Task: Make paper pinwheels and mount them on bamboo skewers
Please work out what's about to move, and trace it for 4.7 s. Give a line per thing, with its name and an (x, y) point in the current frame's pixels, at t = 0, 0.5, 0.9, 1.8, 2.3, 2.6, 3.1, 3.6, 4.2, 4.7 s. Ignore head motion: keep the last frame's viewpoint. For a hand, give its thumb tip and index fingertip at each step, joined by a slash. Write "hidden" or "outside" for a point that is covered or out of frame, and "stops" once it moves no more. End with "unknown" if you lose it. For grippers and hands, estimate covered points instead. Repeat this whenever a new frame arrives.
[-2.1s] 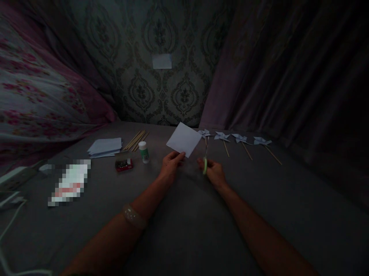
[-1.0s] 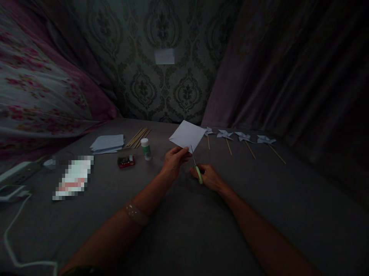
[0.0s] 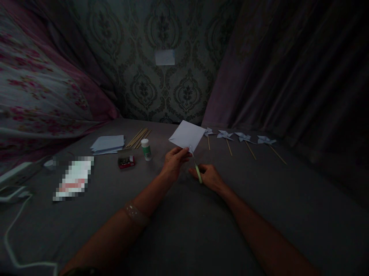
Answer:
white paper square: (187, 136) (186, 135) (186, 135) (188, 135) (189, 135) (188, 135) (188, 136) (187, 135) (184, 137) (193, 149)
green-handled scissors: (196, 166) (196, 165) (196, 164) (196, 164) (196, 165) (196, 165) (197, 165) (196, 165) (212, 156) (218, 154)
left hand: (191, 149)/(187, 151) (191, 148)/(187, 150) (191, 149)/(187, 147) (192, 151)/(188, 149) (193, 152)/(188, 149) (193, 152)/(188, 149) (192, 151)/(188, 148) (191, 150)/(186, 147) (183, 149)/(180, 150) (184, 155)/(185, 156)
right hand: (189, 170)/(195, 177) (188, 169)/(198, 177) (188, 168)/(197, 177) (189, 169)/(196, 175) (189, 169)/(197, 175) (189, 168)/(197, 176) (189, 168)/(198, 176) (189, 169)/(196, 176) (204, 156)/(203, 160) (210, 153)/(209, 157)

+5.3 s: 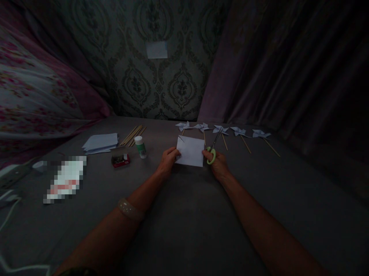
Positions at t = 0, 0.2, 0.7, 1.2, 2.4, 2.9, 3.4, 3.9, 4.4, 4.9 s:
white paper square: (190, 151) (190, 150) (191, 144) (189, 139) (180, 133) stops
green-handled scissors: (213, 150) (212, 149) (212, 150) (209, 151) (192, 164) stops
left hand: (180, 154)/(179, 155) (180, 152)/(179, 153) (187, 149)/(185, 150) (190, 151)/(187, 151) (185, 144)/(181, 144) stops
right hand: (202, 151)/(203, 153) (202, 152)/(203, 153) (202, 149)/(204, 152) (198, 151)/(199, 153) (183, 167)/(190, 176) (183, 166)/(191, 176) (183, 166)/(191, 176) (183, 166)/(191, 175) stops

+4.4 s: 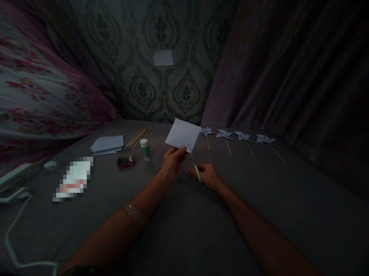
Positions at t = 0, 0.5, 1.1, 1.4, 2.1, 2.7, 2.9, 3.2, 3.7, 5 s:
white paper square: (183, 135) (186, 137) (185, 137) (186, 137) (186, 138) (180, 139) (183, 142) (188, 146) (193, 152) (193, 143)
green-handled scissors: (195, 165) (196, 164) (196, 164) (196, 164) (196, 164) (210, 156) (217, 154) (220, 153) (216, 153) (213, 154)
left hand: (189, 148)/(185, 147) (190, 149)/(187, 148) (190, 149)/(186, 147) (190, 148)/(186, 148) (187, 146)/(183, 149) (182, 148)/(175, 152) (182, 152)/(177, 152) (185, 154)/(183, 151) (188, 154)/(188, 152) (195, 153)/(189, 155)
right hand: (186, 168)/(195, 178) (187, 167)/(196, 176) (187, 167)/(195, 176) (187, 167)/(195, 177) (187, 168)/(195, 177) (200, 156)/(201, 159) (207, 152)/(207, 156) (210, 151)/(209, 157) (206, 154)/(207, 158) (204, 153)/(206, 161)

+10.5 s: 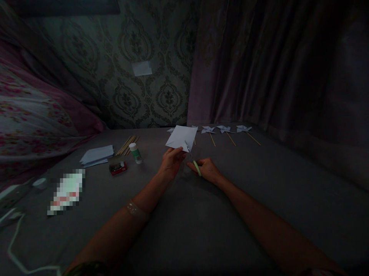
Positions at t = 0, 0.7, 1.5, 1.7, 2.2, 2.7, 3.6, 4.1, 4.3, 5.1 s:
white paper square: (182, 138) (181, 137) (182, 136) (181, 137) (174, 140) (179, 140) (187, 146) (189, 147) (189, 146) (193, 158)
green-handled scissors: (194, 162) (194, 161) (194, 162) (194, 162) (196, 166) (190, 161) (189, 166) (188, 166) (194, 166) (239, 165)
left hand: (184, 148)/(179, 148) (183, 148)/(180, 148) (181, 148)/(179, 147) (181, 149)/(178, 147) (177, 148)/(173, 149) (185, 150)/(181, 154) (190, 155)/(189, 156) (191, 155)/(187, 158) (189, 154)/(184, 156) (189, 162)/(187, 161)
right hand: (186, 164)/(196, 173) (186, 164)/(195, 173) (186, 164)/(196, 173) (186, 165)/(196, 173) (190, 172)/(200, 176) (185, 165)/(196, 166) (180, 174)/(187, 169) (187, 175)/(190, 172) (194, 171)/(198, 173) (237, 166)/(236, 168)

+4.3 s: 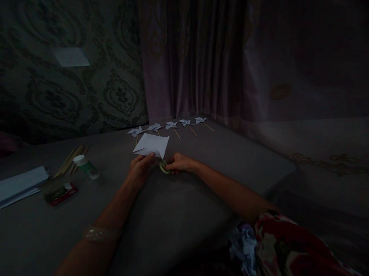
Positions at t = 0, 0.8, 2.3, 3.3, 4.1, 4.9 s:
white paper square: (152, 146) (158, 157) (154, 165) stops
green-handled scissors: (162, 164) (201, 153) (203, 157) stops
green and white glue stick: (86, 167) (86, 167) (86, 167) (93, 165) (149, 166) (165, 153)
left hand: (155, 154)/(150, 158) (156, 162)/(154, 161) (121, 168)/(123, 168) (104, 165)/(98, 166) (156, 170)/(148, 167) (157, 176)/(158, 170)
right hand: (163, 169)/(168, 170) (199, 154)/(199, 156) (153, 175)/(154, 165) (153, 175)/(151, 165) (151, 177)/(149, 168) (167, 149)/(167, 149)

